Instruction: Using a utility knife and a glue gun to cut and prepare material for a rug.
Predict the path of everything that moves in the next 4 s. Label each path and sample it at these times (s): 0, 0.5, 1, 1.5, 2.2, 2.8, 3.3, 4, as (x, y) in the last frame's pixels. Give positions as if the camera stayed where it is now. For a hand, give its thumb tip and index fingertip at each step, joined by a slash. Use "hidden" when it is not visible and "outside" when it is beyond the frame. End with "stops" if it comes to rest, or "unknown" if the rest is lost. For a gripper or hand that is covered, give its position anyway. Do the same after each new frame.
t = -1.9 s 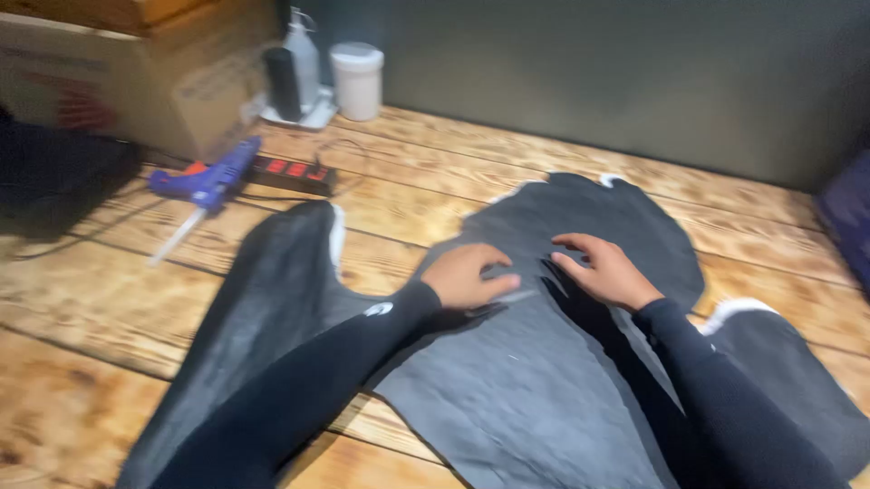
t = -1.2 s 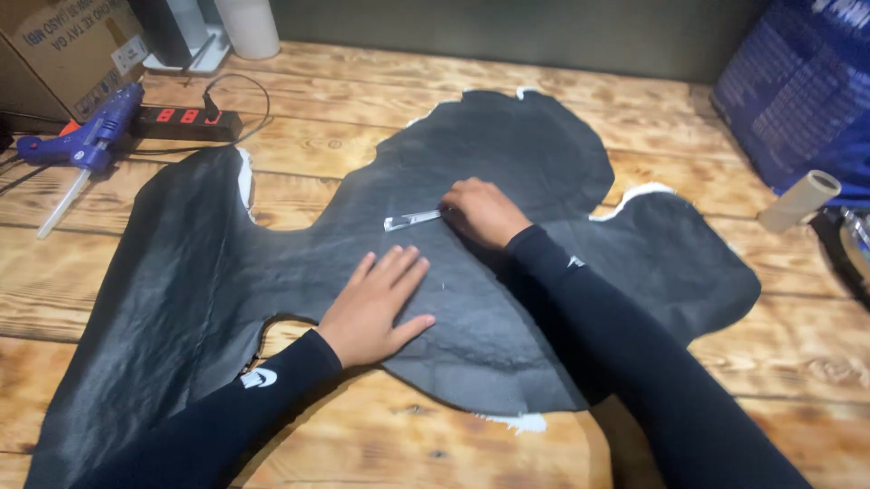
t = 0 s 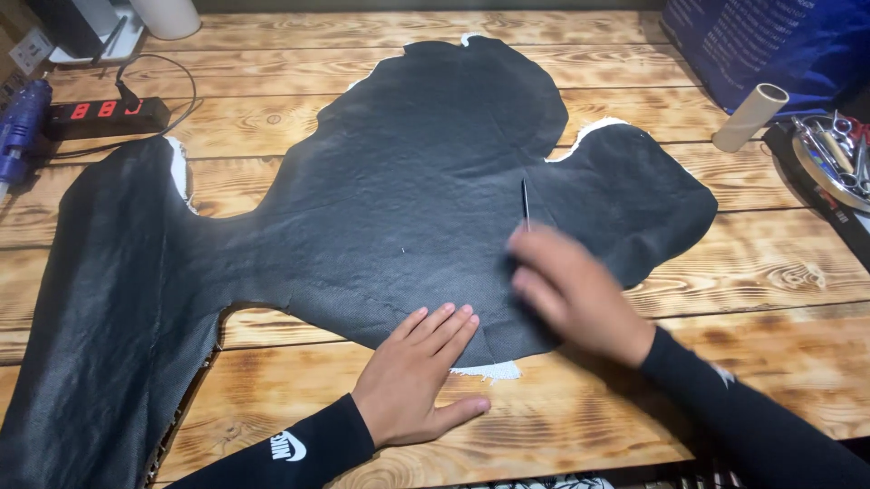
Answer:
left hand: (486, 403)/(468, 317) (458, 386)/(437, 299) (383, 357)/(353, 277) (311, 336)/(284, 250) (314, 338)/(289, 248) (317, 338)/(290, 248) (315, 327)/(292, 246) (351, 312)/(331, 244)
right hand: (518, 288)/(516, 246) (479, 371)/(465, 307) (458, 380)/(440, 312) (402, 371)/(385, 303) (335, 341)/(325, 278) (323, 343)/(311, 277) (359, 331)/(339, 272) (510, 210)/(530, 173)

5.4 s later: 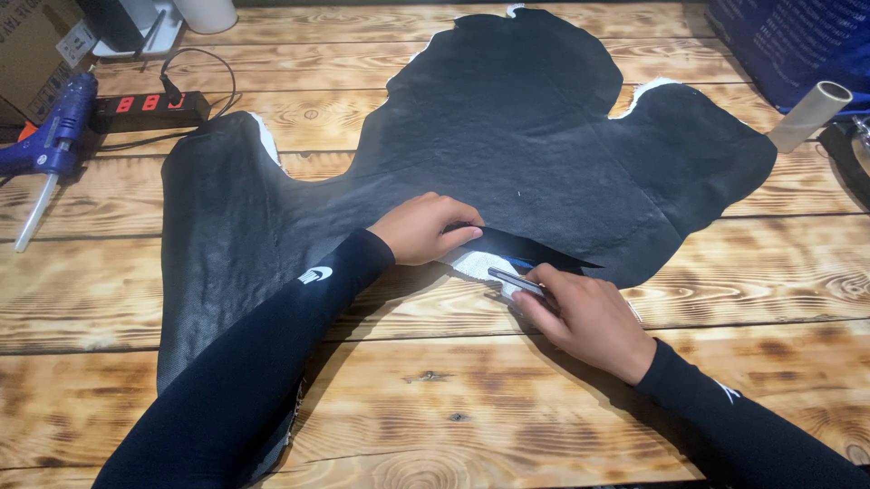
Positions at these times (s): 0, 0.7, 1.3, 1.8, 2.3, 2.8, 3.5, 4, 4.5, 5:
slim silver utility knife: (523, 285) (515, 226) (524, 215) (524, 215) (524, 216) (526, 216) (527, 216) (533, 207) (535, 206) (617, 205)
left hand: (480, 233)/(480, 232) (474, 235)/(471, 230) (460, 273)/(471, 257) (470, 278)/(477, 260) (471, 289)/(477, 272) (483, 282)/(486, 270) (481, 285)/(484, 272) (477, 275)/(482, 260) (481, 276)/(484, 264) (506, 294)/(492, 265)
right hand: (517, 299)/(537, 300) (507, 239)/(520, 210) (512, 231)/(529, 241) (515, 230)/(532, 241) (513, 231)/(528, 242) (514, 231)/(528, 238) (515, 231)/(530, 239) (518, 224)/(536, 235) (522, 222)/(539, 232) (618, 231)/(614, 220)

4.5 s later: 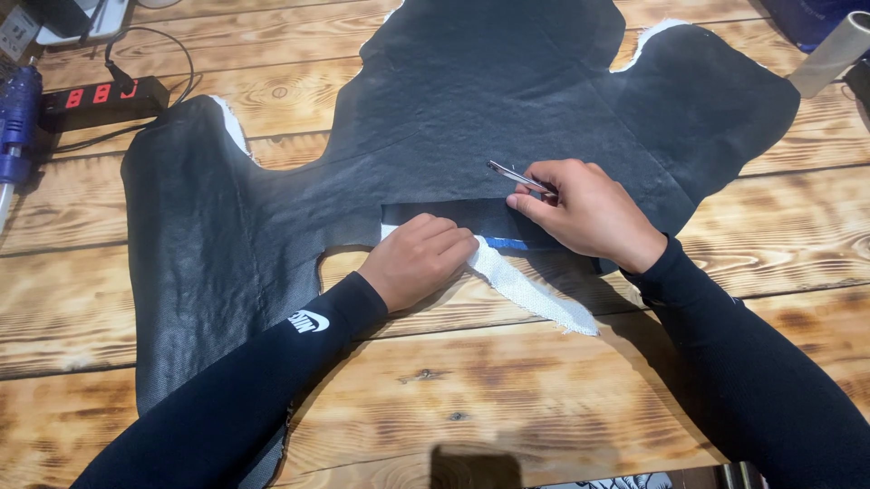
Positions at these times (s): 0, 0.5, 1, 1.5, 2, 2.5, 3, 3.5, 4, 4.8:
slim silver utility knife: (523, 181) (613, 173) (665, 246) (617, 257) (619, 258) (604, 269) (603, 274) (602, 275) (600, 276) (596, 280)
left hand: (469, 260)/(471, 248) (497, 279)/(480, 249) (574, 227)/(580, 216) (572, 221)/(572, 217) (565, 224)/(570, 212) (568, 222)/(569, 204) (568, 222)/(569, 205) (568, 223)/(570, 209) stops
right hand: (510, 199)/(529, 208) (616, 201)/(611, 188) (686, 257)/(646, 262) (637, 290)/(602, 283) (636, 279)/(623, 309) (618, 289)/(602, 315) (605, 295)/(601, 323) (606, 294)/(604, 323) (602, 296)/(602, 327) (597, 295)/(597, 325)

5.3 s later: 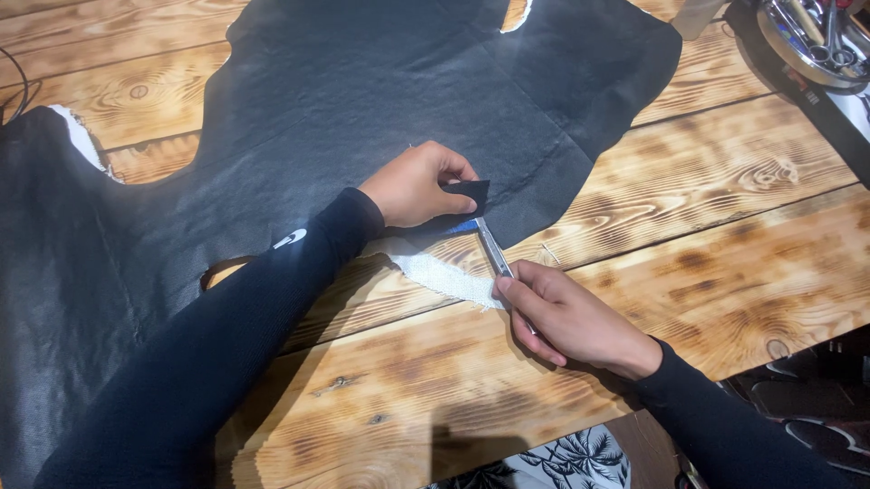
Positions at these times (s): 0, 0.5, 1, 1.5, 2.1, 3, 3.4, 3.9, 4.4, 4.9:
slim silver utility knife: (502, 266) (498, 266) (496, 267) (496, 267) (493, 268) (491, 270) stops
left hand: (475, 207)/(477, 188) (476, 207)/(477, 192) (463, 216)/(471, 200) (464, 213)/(468, 202) (463, 214)/(465, 204) (462, 213)/(464, 199) (462, 213)/(464, 200) (461, 213)/(463, 195) stops
right hand: (501, 281)/(506, 311) (499, 284)/(504, 312) (498, 281)/(497, 310) (496, 281)/(497, 311) (494, 281)/(494, 311) (491, 284)/(491, 314) (487, 285)/(490, 313) stops

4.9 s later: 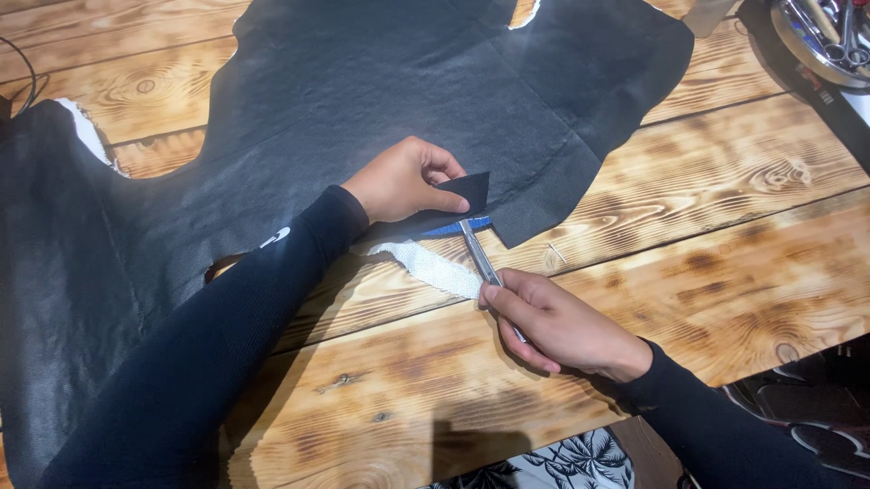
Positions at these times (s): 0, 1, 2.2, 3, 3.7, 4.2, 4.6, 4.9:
slim silver utility knife: (489, 273) (518, 295) (535, 90) (546, 86) (524, 207) (510, 275) (500, 279) (492, 277)
left hand: (465, 207)/(466, 191) (461, 204)/(467, 192) (442, 201)/(449, 195) (433, 189)/(457, 183) (446, 214)/(457, 206) stops
right hand: (488, 287)/(490, 318) (520, 306)/(513, 334) (490, 128)/(533, 123) (513, 130)/(550, 136) (522, 212)/(510, 225) (499, 261)/(500, 288) (487, 263)/(491, 292) (479, 263)/(470, 284)

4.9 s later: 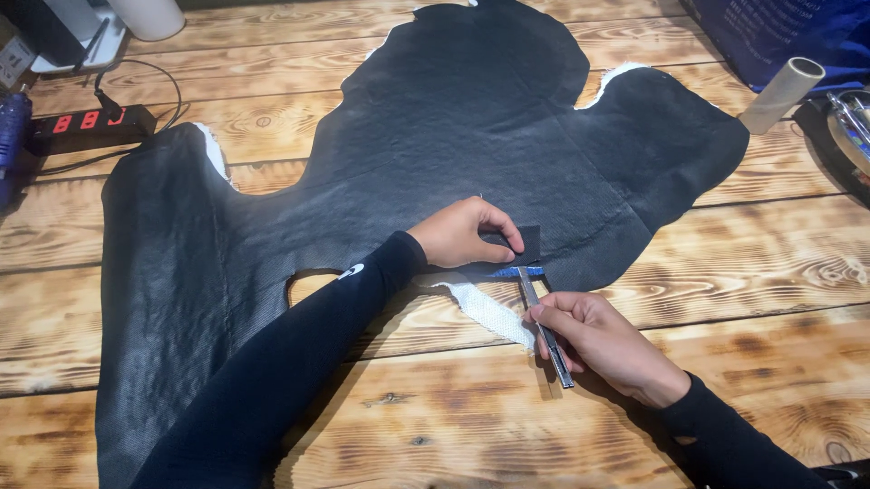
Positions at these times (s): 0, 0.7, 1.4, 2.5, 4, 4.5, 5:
slim silver utility knife: (545, 326) (582, 268) hidden (460, 185) stops
black-backed rug piece with white edging: (440, 164) (436, 171) (453, 180) stops
blue hot glue gun: (11, 143) (11, 143) (11, 143) outside outside outside outside
left hand: (512, 260)/(520, 254) (499, 243)/(505, 237) (67, 160)/(22, 154) outside outside outside outside
right hand: (536, 310)/(525, 328) (577, 250)/(565, 267) (358, 174)/(365, 138) (295, 200)/(293, 165) (251, 207)/(243, 177) (260, 210)/(249, 177) (261, 210)/(252, 181)

